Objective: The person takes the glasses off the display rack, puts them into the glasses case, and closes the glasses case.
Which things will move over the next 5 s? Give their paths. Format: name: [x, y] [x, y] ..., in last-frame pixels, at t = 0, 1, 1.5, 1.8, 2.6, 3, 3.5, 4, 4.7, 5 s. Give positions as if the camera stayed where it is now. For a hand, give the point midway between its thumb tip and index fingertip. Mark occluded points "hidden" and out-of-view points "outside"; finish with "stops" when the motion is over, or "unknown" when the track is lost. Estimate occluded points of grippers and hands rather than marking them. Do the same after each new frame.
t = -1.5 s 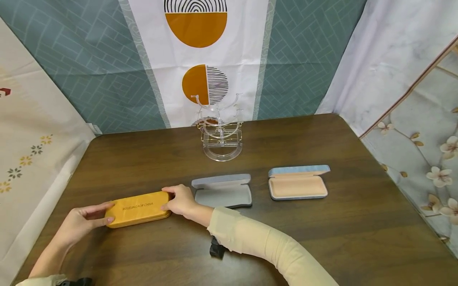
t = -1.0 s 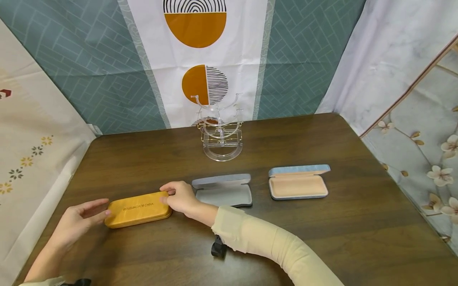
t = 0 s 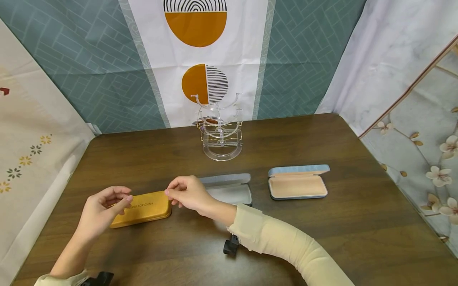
left hand: [128, 197] [156, 182] [168, 169] [171, 160] [174, 142] [177, 133] [183, 122] [189, 119] [195, 122] [195, 123]
right hand: [162, 194] [184, 174] [198, 162] [208, 153] [230, 131] [236, 124] [240, 118] [241, 117] [237, 119] [237, 119]

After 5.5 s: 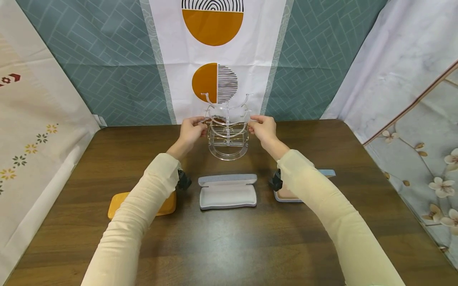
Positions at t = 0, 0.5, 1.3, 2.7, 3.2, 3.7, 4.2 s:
gold wire-frame glasses: [228, 126] [228, 127] [230, 131] [231, 144] [231, 153] [232, 161] [232, 169]
left hand: [203, 121] [203, 122] [202, 126] [202, 136] [201, 144] [201, 151] [201, 158]
right hand: [247, 120] [247, 120] [250, 123] [255, 134] [255, 141] [257, 148] [259, 155]

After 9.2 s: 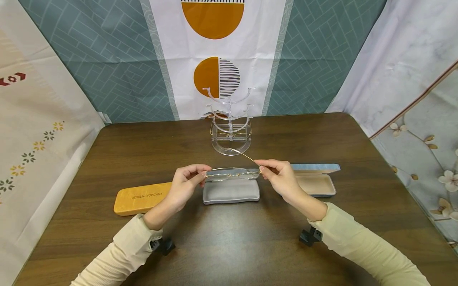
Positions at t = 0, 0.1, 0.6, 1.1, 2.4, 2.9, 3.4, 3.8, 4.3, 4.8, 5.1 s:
gold wire-frame glasses: [233, 175] [233, 175] [233, 175] [233, 175] [233, 178] [232, 183] [231, 187] stops
left hand: [206, 172] [206, 173] [206, 172] [206, 172] [206, 179] [206, 185] [205, 188] stops
right hand: [256, 165] [256, 166] [254, 167] [254, 167] [253, 175] [253, 181] [252, 184] stops

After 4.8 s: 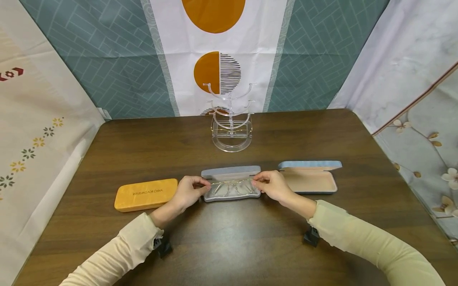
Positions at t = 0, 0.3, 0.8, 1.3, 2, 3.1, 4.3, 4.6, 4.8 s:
left hand: [208, 188] [208, 187] [206, 186] [203, 184] [201, 169] [211, 172] [212, 185] stops
right hand: [250, 183] [250, 183] [251, 184] [255, 182] [255, 170] [246, 170] [247, 180] stops

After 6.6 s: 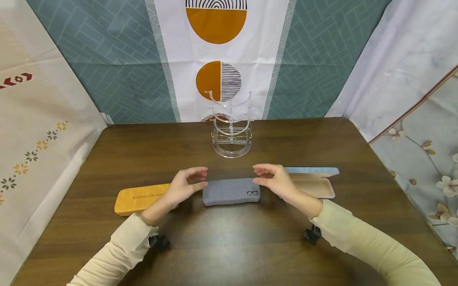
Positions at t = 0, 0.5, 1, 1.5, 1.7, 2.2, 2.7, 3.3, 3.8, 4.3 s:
left hand: [205, 178] [206, 167] [206, 151] [205, 138] [204, 135] [202, 126] [202, 125] [205, 127] [210, 130] [211, 131]
right hand: [251, 174] [253, 161] [252, 147] [253, 136] [253, 132] [251, 126] [251, 125] [249, 126] stops

